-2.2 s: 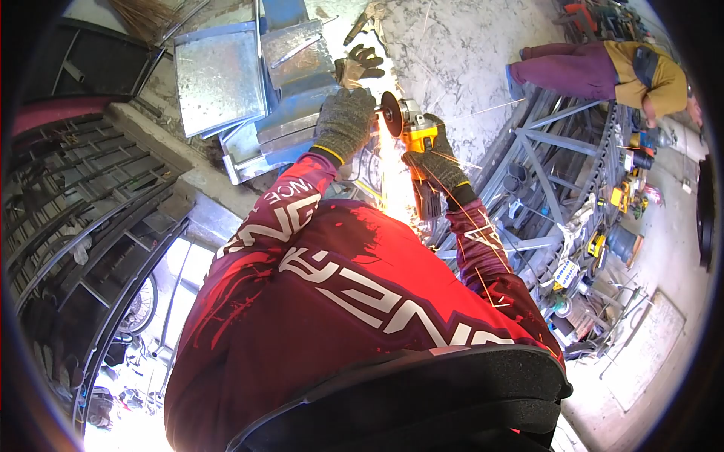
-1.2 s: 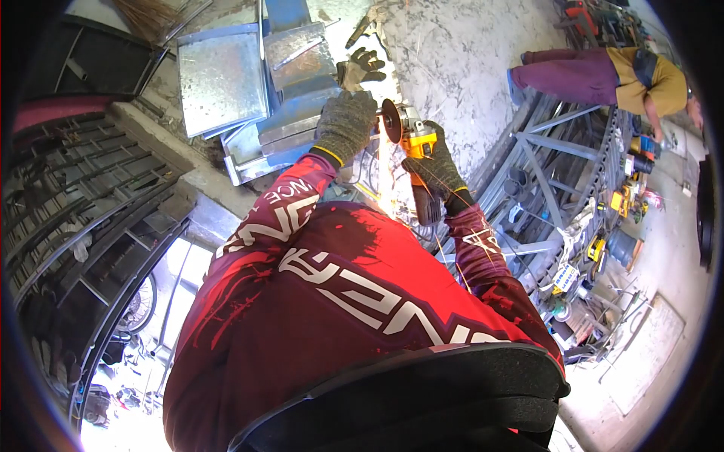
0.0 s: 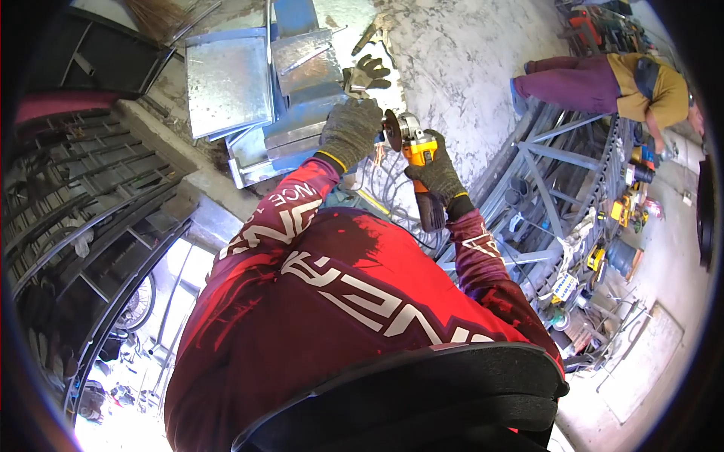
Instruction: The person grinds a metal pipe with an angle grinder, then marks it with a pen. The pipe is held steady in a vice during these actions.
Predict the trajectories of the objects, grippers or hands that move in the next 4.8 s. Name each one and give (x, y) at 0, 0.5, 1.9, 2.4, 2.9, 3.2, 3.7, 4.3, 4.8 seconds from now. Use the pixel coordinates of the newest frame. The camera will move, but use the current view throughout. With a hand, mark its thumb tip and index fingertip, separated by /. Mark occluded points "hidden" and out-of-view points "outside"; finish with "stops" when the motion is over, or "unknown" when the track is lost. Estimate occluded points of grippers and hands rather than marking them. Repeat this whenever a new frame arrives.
orange angle grinder: (420, 154) (430, 172) (430, 181) (435, 180) stops
short shiny metal pipe: (379, 122) (377, 123) (399, 140) (404, 136) (416, 139) (418, 141) (423, 144) (417, 144) (419, 150)
left hand: (373, 129)/(374, 110) (377, 132)/(372, 119) (393, 156)/(387, 150) (402, 148)/(392, 143) (407, 144)/(402, 137) (412, 151)/(406, 140) (421, 149)/(411, 145) (406, 147)/(404, 140) (410, 155)/(412, 145)
right hand: (407, 171)/(425, 133) (416, 187)/(437, 154) (422, 187)/(437, 157) (428, 187)/(438, 161) (432, 188)/(437, 165) stops

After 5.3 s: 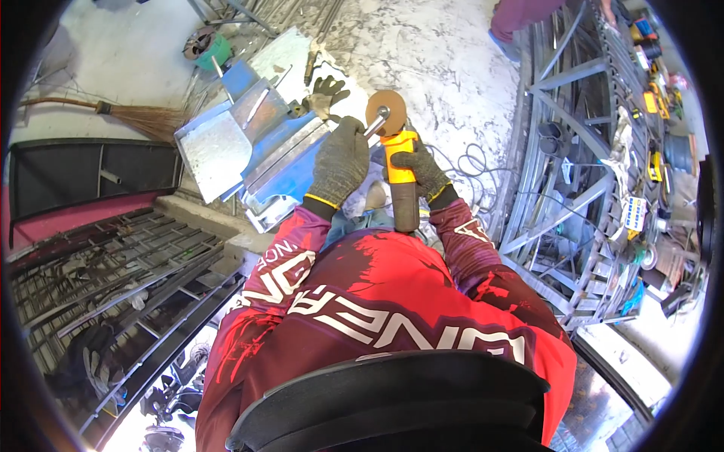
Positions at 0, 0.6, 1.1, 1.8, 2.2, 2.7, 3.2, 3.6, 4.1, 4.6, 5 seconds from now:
orange angle grinder: (399, 155) (397, 157) (398, 158) (395, 157) (395, 157) (399, 149) (401, 145) (394, 178) (403, 183) (387, 132) (391, 108)
short shiny metal pipe: (373, 127) (380, 128) (376, 130) (370, 127) (370, 129) (354, 136) (233, 229) (255, 193) stops
left hand: (362, 136)/(358, 130) (373, 137)/(368, 130) (375, 142)/(373, 121) (365, 138)/(360, 130) (367, 139)/(363, 126) (350, 147)/(341, 127) (245, 228)/(240, 229) (255, 203)/(254, 196) (271, 198)/(265, 186) (340, 186)/(324, 150) (409, 156)/(408, 153)
right hand: (392, 159)/(390, 143) (388, 161)/(393, 140) (391, 162)/(387, 144) (386, 161)/(387, 143) (385, 160)/(388, 140) (393, 148)/(388, 136) (395, 142)/(388, 144) (381, 180)/(387, 164) (391, 181)/(394, 171) (383, 126)/(375, 118) (406, 96)/(392, 90)

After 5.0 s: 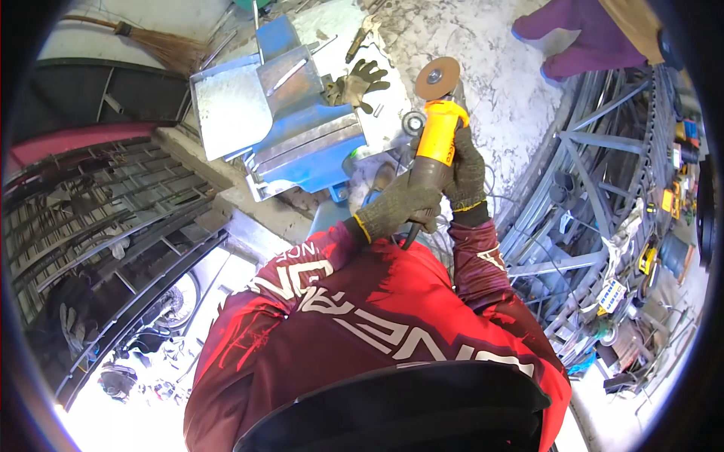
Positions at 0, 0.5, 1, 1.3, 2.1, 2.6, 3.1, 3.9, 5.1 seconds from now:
orange angle grinder: (437, 138) (426, 118) (392, 92) (379, 91) (385, 90) (384, 91) (384, 92) (381, 86) (381, 86)
left hand: (439, 200)/(438, 193) (416, 176)/(405, 152) (313, 122)/(295, 101) (315, 120)/(300, 102) (310, 119)/(291, 104) (318, 139)/(301, 118) (317, 139)/(301, 118) (309, 126)/(307, 112) (301, 147)/(296, 119)
right hand: (458, 133)/(444, 117) (408, 125)/(415, 111) (380, 99)/(385, 91) (368, 97)/(371, 92) (373, 105)/(383, 102) (378, 104)/(387, 105) (386, 101)/(393, 100) (271, 177)/(250, 147) (294, 154)/(294, 133)

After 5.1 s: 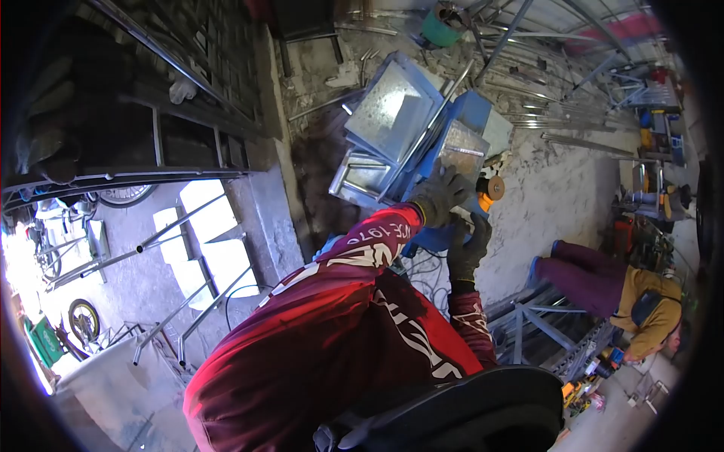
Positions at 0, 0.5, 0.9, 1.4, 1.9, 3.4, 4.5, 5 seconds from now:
longer shiny metal pipe: hidden hidden hidden hidden hidden hidden (412, 337) (462, 352)
left hand: (454, 216)/(465, 194) (444, 217)/(460, 200) (434, 224)/(452, 201) (436, 223)/(449, 205) (411, 213)/(395, 216) (392, 297)/(402, 280) (399, 324)/(408, 309) (445, 355)/(442, 344)
right hand: (460, 222)/(475, 212) (452, 221)/(465, 211) (448, 221)/(463, 209) (454, 233)/(468, 222) (411, 340)/(408, 341) (395, 337)/(396, 339) (420, 337)/(418, 337) (471, 353)/(476, 347)

